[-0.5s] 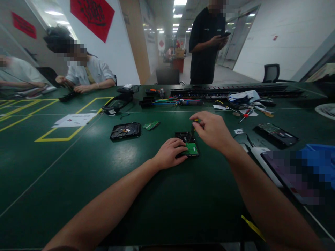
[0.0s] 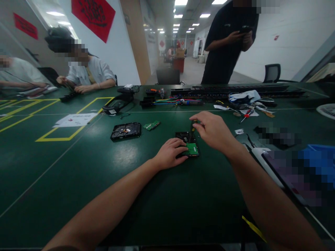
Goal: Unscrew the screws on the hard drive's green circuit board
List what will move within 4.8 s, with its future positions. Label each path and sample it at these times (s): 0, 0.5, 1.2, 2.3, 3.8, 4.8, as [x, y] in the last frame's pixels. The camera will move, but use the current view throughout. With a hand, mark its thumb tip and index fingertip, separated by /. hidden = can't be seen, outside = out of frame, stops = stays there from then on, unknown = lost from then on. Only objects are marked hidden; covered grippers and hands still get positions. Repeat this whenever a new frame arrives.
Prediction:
right hand: [196, 123]/[188, 121] [188, 125]/[196, 125] [197, 125]/[186, 120] [191, 125]/[194, 124] [189, 126]/[194, 125] [192, 124]/[190, 125]

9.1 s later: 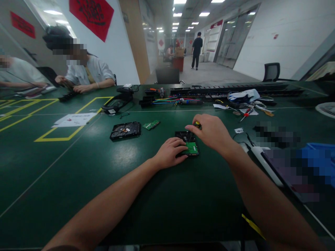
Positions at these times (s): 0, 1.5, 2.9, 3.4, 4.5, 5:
right hand: [188, 126]/[193, 126] [189, 124]/[188, 126] [189, 123]/[187, 127] [193, 123]/[186, 122] [195, 125]/[187, 123] [189, 125]/[191, 125]

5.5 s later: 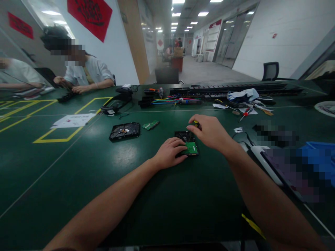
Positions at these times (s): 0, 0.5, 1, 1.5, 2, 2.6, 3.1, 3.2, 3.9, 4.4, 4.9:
right hand: [189, 126]/[190, 125] [191, 126]/[188, 126] [188, 124]/[192, 126] [193, 125]/[189, 122] [195, 126]/[185, 124] [192, 125]/[192, 122] [196, 125]/[188, 122] [195, 125]/[189, 121] stops

